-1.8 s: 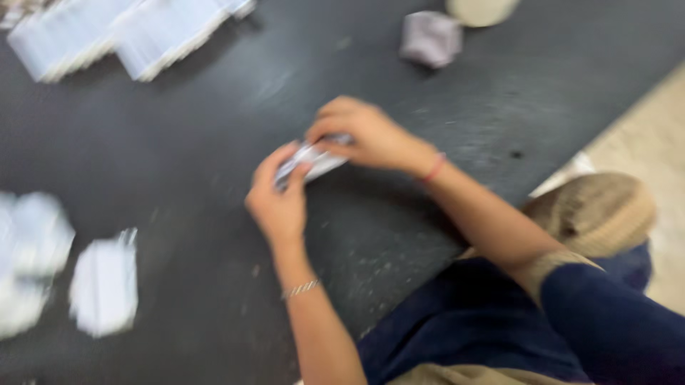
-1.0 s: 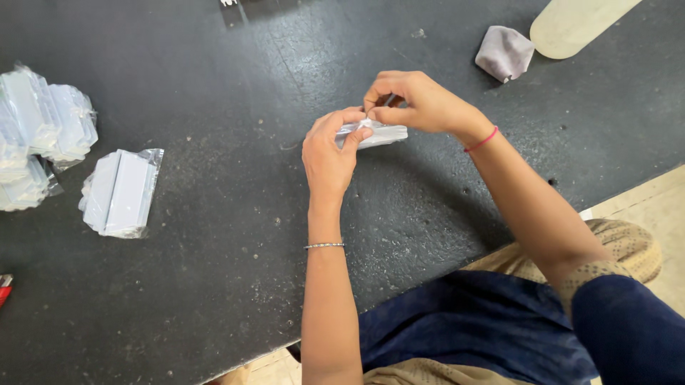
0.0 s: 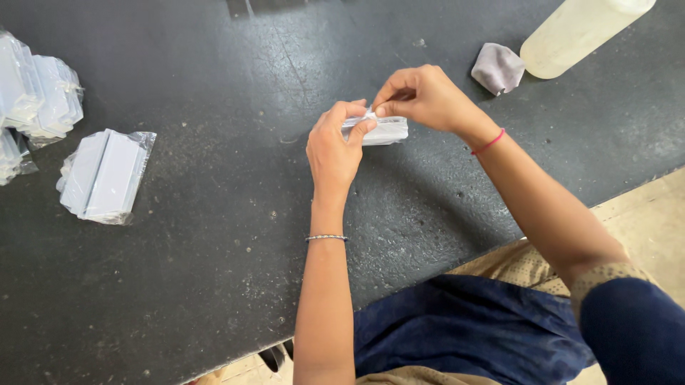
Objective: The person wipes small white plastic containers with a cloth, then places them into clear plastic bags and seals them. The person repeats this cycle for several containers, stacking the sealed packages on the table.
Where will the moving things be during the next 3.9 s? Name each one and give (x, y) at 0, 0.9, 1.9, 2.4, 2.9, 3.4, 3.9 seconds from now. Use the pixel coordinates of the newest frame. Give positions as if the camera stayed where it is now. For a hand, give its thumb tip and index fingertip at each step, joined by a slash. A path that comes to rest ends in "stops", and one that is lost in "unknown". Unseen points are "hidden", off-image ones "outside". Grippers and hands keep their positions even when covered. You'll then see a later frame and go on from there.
left hand: (370, 118)/(359, 112) (360, 111)/(352, 116) (364, 108)/(367, 111) (360, 110)/(366, 115) (359, 110)/(363, 114) (356, 111)/(361, 113) (361, 125)/(356, 115)
right hand: (382, 111)/(380, 105) (376, 118)/(377, 111) (374, 119)/(378, 115) (375, 115)/(375, 111) (377, 118)/(376, 108) (379, 120)/(374, 112) (401, 105)/(404, 94)

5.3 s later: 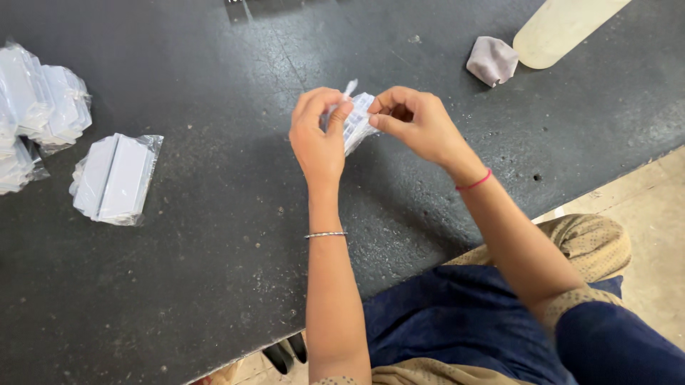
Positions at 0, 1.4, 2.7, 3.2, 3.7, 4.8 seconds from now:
clear plastic bag: (356, 120) (367, 107) (358, 89) (357, 95) (340, 99) (354, 122)
white plastic container: (354, 115) (364, 116) (356, 97) (391, 94) (416, 77) (394, 74)
white plastic container: (361, 130) (361, 132) (334, 112) (333, 115) (316, 122) (359, 133)
left hand: (349, 103)/(341, 99) (335, 107)/(325, 105) (314, 83)/(329, 74) (307, 95)/(316, 87) (280, 107)/(290, 98) (301, 105)/(302, 103)
right hand: (374, 122)/(377, 116) (405, 83)/(410, 73) (382, 81)/(371, 62) (402, 82)/(400, 50) (419, 92)/(439, 87) (363, 129)/(363, 101)

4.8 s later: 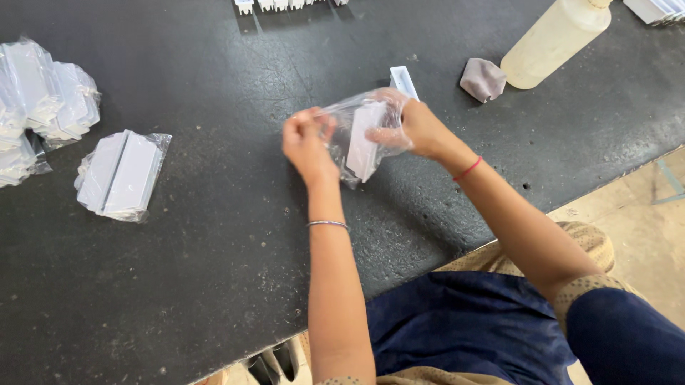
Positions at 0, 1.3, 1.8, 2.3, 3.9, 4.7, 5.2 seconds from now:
clear plastic bag: (359, 130) (354, 125) (452, 164) (650, 227) hidden hidden hidden
white plastic container: (365, 140) (390, 90) stops
left hand: (307, 113)/(309, 111) (306, 102)/(306, 104) (424, 177)/(427, 160) (458, 223)/(463, 188) (476, 235)/(484, 213) (339, 275)/(317, 254) (267, 225)/(259, 210)
right hand: (368, 136)/(368, 111) (375, 102)/(363, 89) (467, 189)/(460, 146) (650, 229)/(651, 226) unknown

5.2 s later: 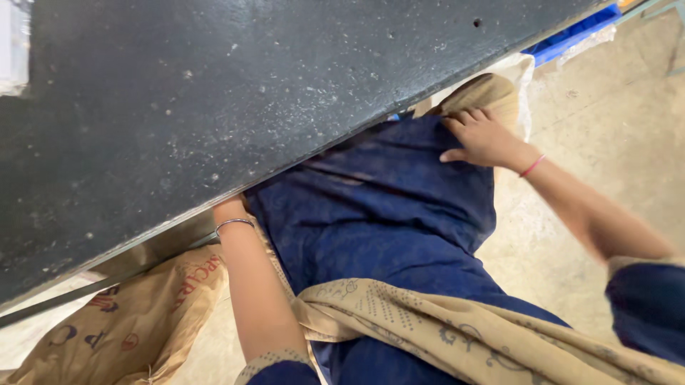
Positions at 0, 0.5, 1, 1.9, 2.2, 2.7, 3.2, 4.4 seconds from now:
left hand: (208, 119)/(201, 107) (172, 136)/(162, 118) (253, 128)/(241, 112) outside outside outside outside outside
right hand: (439, 160)/(438, 129) (419, 78)/(425, 82) (423, 124)/(415, 125) outside outside outside outside outside

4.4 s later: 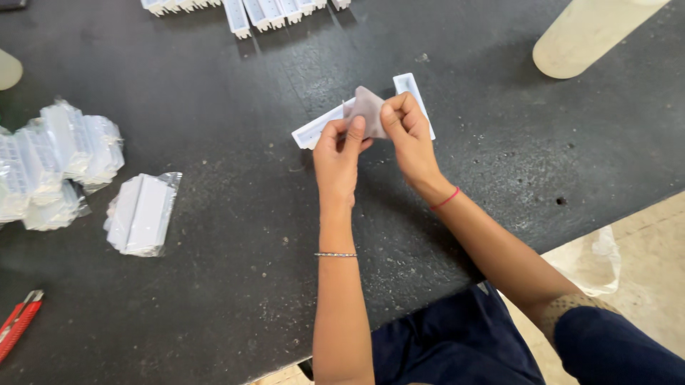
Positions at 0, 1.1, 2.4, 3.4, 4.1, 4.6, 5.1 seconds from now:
white plastic container: (321, 126) (330, 120) (307, 155) (322, 168) (310, 155) (326, 143) (340, 135)
grey cloth: (367, 111) (401, 90) (355, 199) (338, 208) (371, 131) (364, 133) (359, 110)
left hand: (356, 117)/(358, 121) (318, 130)/(303, 120) (273, 121)/(303, 123) (291, 127)/(326, 105) (269, 145)/(304, 125) (295, 123)/(318, 112) (303, 110)/(311, 89)
right hand: (382, 107)/(381, 113) (415, 84)/(409, 69) (371, 190)/(347, 191) (358, 206)/(333, 205) (374, 129)/(364, 113) (375, 128)/(364, 113) (371, 107)/(359, 86)

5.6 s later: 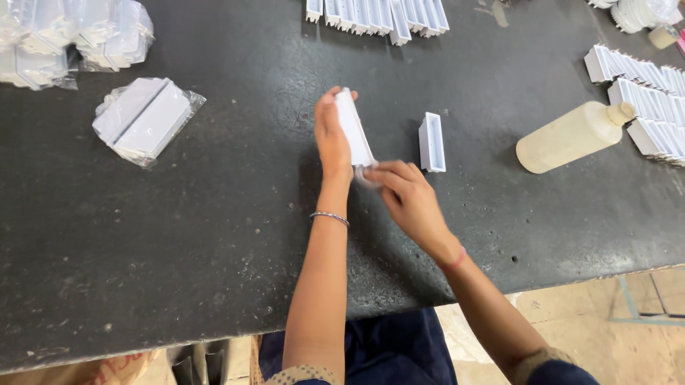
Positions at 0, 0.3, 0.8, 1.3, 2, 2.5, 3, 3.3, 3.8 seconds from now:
white plastic container: (352, 128) (344, 131) (344, 125) (374, 150) (356, 140) (285, 64) outside outside outside
grey cloth: (367, 176) (386, 175) (404, 155) (368, 144) (482, 139) (453, 137) (448, 140) (449, 138) (450, 133)
left hand: (326, 99)/(339, 88) (310, 108)/(325, 104) (310, 102)/(337, 93) (365, 106)/(386, 110) (324, 105)/(342, 97) (274, 93)/(257, 76) (284, 27)/(275, 4) (290, 45)/(272, 20) (420, 173)/(406, 137)
right hand: (384, 185)/(369, 173) (402, 187)/(391, 170) (417, 168)/(411, 146) (391, 160)/(372, 143) (487, 135)/(495, 122) (456, 138)/(459, 127) (452, 142)/(455, 132) (453, 141)/(456, 130) (453, 138)/(457, 127)

